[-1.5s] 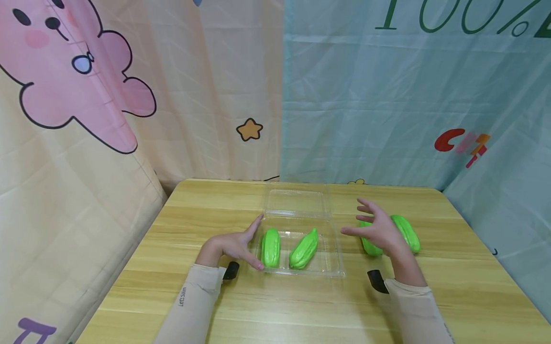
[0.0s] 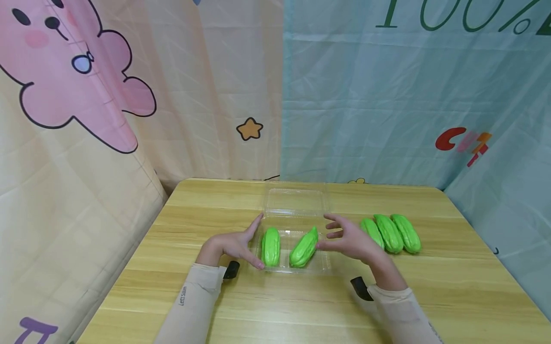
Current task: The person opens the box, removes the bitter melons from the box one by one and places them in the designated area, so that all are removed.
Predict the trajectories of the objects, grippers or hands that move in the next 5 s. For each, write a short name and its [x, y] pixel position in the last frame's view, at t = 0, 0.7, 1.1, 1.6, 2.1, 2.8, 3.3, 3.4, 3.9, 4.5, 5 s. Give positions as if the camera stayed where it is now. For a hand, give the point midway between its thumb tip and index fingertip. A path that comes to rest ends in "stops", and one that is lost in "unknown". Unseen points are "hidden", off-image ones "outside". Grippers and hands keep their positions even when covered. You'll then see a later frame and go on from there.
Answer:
green bitter melon with pointed tip: [304, 247] [304, 249] [305, 248] [304, 247] [305, 247] [312, 237] [323, 226] [324, 224] [342, 219] [351, 230] [355, 231]
right hand: [319, 231] [307, 242] [302, 243] [298, 248] [299, 248] [308, 236] [320, 225] [322, 223] [340, 217] [348, 228] [353, 229]

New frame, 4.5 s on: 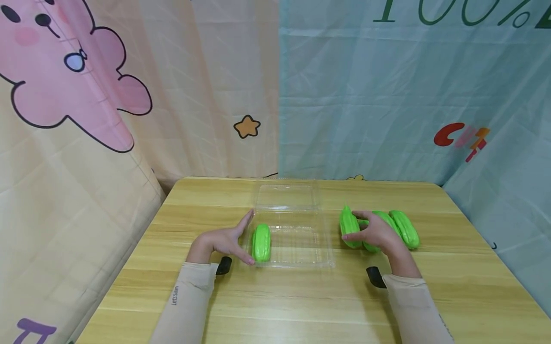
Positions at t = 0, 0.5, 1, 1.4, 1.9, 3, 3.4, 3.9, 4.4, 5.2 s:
right hand: [347, 226] [351, 226] [348, 233] [352, 230] [347, 222] [306, 225] [298, 231] [281, 235] [268, 239] [260, 241]

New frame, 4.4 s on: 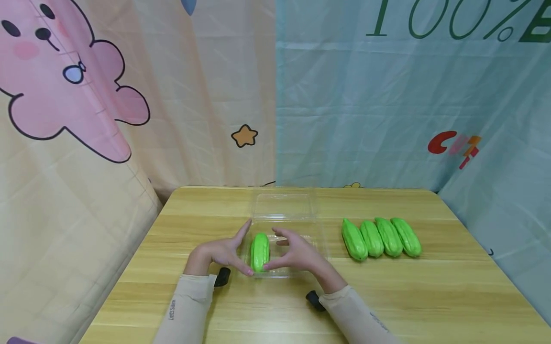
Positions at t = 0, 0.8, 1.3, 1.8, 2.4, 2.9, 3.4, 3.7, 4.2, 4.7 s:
green bitter melon with blunt ends: [260, 252] [260, 251] [261, 252] [265, 249] [289, 237] [311, 234] [332, 231] [337, 234] [338, 238] [338, 240]
right hand: [266, 247] [257, 250] [256, 250] [260, 245] [286, 234] [311, 230] [331, 226] [337, 228] [335, 233] [333, 236]

